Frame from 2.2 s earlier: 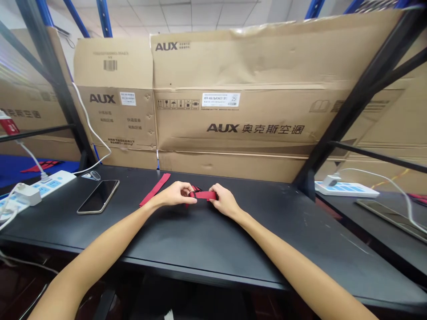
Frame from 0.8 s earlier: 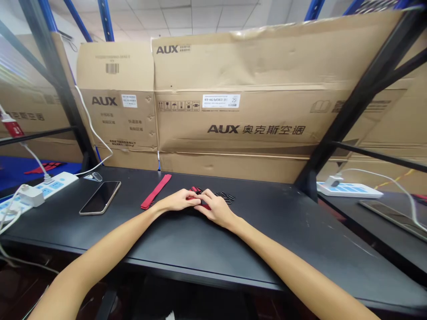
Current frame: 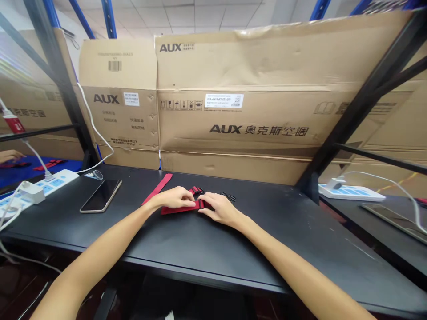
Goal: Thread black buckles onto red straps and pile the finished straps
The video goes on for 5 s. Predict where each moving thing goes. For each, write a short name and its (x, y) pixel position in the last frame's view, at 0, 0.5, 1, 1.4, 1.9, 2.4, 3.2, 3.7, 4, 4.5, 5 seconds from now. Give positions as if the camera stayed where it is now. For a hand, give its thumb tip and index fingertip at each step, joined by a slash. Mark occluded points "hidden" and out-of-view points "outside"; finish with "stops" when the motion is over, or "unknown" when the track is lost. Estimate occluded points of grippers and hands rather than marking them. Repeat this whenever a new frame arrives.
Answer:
red strap: (181, 208) (163, 189) stops
red strap: (195, 191) (195, 191) (194, 194) (196, 201) (200, 200) (201, 199) (204, 198) (200, 187) (198, 182) (199, 188) (200, 190)
left hand: (194, 204)/(191, 206) (171, 183)/(163, 187) (194, 200)/(191, 195) (199, 208)/(200, 200) (202, 203)/(198, 200) (202, 206)/(203, 199) (200, 206)/(200, 198) (190, 183)/(191, 178) (183, 173)/(186, 169) (192, 190)/(194, 183) (187, 195)/(191, 185)
right hand: (202, 209)/(199, 200) (213, 200)/(211, 195) (213, 197)/(210, 193) (206, 202)/(202, 200) (204, 204)/(203, 204) (204, 202)/(204, 204) (209, 201)/(211, 199) (208, 198)/(211, 197) (209, 201)/(211, 199) (208, 201)/(209, 198) (213, 194)/(209, 192)

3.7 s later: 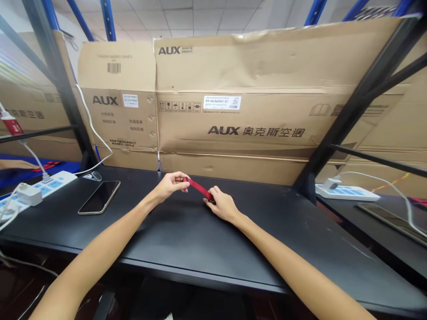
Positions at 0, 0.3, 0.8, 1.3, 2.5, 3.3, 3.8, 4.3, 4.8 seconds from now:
red strap: (199, 188) (196, 183) (198, 189) (198, 190) (206, 208) (191, 203) (187, 201) (165, 186) (161, 198)
left hand: (189, 184)/(190, 178) (182, 174)/(185, 169) (191, 191)/(193, 184) (187, 196)/(190, 186) (199, 206)/(202, 199) (184, 204)/(186, 202) (187, 200)/(184, 203) (172, 183)/(165, 189) (169, 192)/(164, 184)
right hand: (207, 199)/(210, 198) (208, 201)/(210, 200) (207, 202)/(208, 199) (212, 195)/(208, 193) (196, 209)/(198, 201) (200, 208)/(199, 200) (204, 205)/(203, 198) (211, 200)/(211, 196) (207, 201)/(209, 190)

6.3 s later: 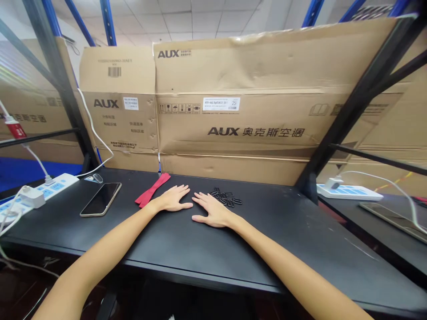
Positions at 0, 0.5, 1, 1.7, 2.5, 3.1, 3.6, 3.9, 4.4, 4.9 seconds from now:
red strap: (154, 189) (154, 189) (154, 189) (154, 189) (158, 191) (186, 197) (182, 205) (179, 205) (179, 209) (188, 206)
right hand: (194, 219)/(192, 198) (196, 215)/(194, 196) (196, 215)/(194, 196) (197, 214)/(195, 197) (197, 207)/(203, 201) (206, 202)/(199, 197) (204, 201)/(200, 199) stops

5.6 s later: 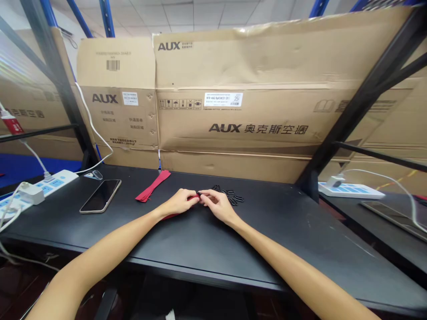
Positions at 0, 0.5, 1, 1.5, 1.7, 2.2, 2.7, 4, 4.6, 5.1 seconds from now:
red strap: (175, 213) (186, 207) (180, 213) (186, 201) (182, 206) (176, 210) (172, 214) stops
black plastic buckle: (199, 194) (200, 197) (199, 196) (187, 207) (182, 207) (174, 211) (171, 215) stops
left hand: (198, 198)/(199, 204) (200, 199)/(198, 205) (200, 202)/(196, 207) (180, 185)/(186, 184) (188, 184)/(193, 185) (195, 195)/(195, 184) (198, 194)/(196, 199) (199, 200)/(199, 201) stops
right hand: (202, 197)/(198, 193) (205, 193)/(202, 196) (202, 196)/(199, 199) (192, 221)/(188, 219) (201, 198)/(200, 192) (200, 204)/(197, 203) (207, 190)/(202, 187) (200, 204)/(197, 197) (205, 192)/(199, 190) (204, 196)/(199, 194)

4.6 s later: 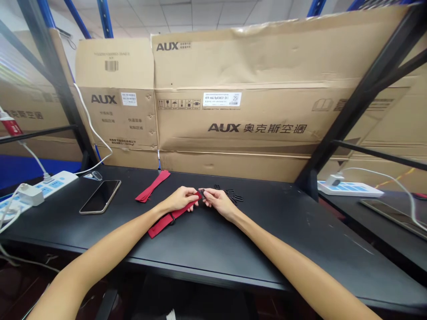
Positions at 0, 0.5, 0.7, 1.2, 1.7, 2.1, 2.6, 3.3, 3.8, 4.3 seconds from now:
red strap: (173, 215) (173, 216) (175, 216) (174, 219) (184, 209) (184, 208) (193, 203) (196, 199) (198, 196) (190, 197)
black plastic buckle: (171, 218) (171, 217) (173, 218) (175, 219) hidden hidden hidden hidden hidden (186, 195)
left hand: (200, 196)/(199, 200) (201, 200)/(200, 202) (201, 197)/(199, 196) (202, 198)/(203, 197) (201, 193)/(200, 191) (200, 193)/(201, 195) (199, 199)/(200, 191) (205, 207)/(201, 195) (196, 204)/(196, 199) (180, 188)/(180, 187)
right hand: (205, 192)/(199, 190) (203, 195)/(199, 194) (203, 195)/(200, 196) (203, 196)/(200, 197) (201, 198)/(200, 200) (200, 198)/(200, 199) (200, 200)/(199, 200) (202, 197)/(200, 201) (212, 193)/(212, 194) (200, 203)/(200, 196)

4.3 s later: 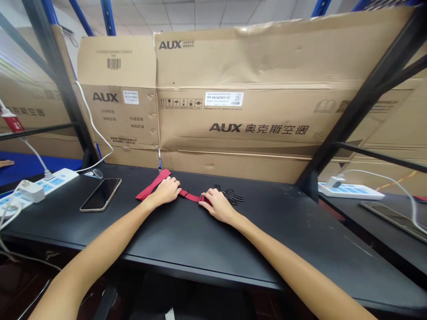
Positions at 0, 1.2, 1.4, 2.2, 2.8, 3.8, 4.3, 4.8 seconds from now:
red strap: (190, 196) (194, 193) (195, 196) (199, 198) (202, 196) (201, 199) (201, 199) (198, 205)
left hand: (181, 188)/(181, 186) (194, 187)/(191, 192) (196, 192)/(192, 197) (200, 192)/(195, 199) (199, 190)/(200, 189) (198, 192)/(197, 197) (195, 197)/(193, 203) (195, 203)/(189, 208)
right hand: (200, 202)/(201, 196) (202, 198)/(199, 193) (201, 199)/(198, 191) (200, 202)/(196, 190) (200, 200)/(199, 193) (196, 204)/(198, 201) (197, 203)/(197, 197) (195, 209)/(193, 200)

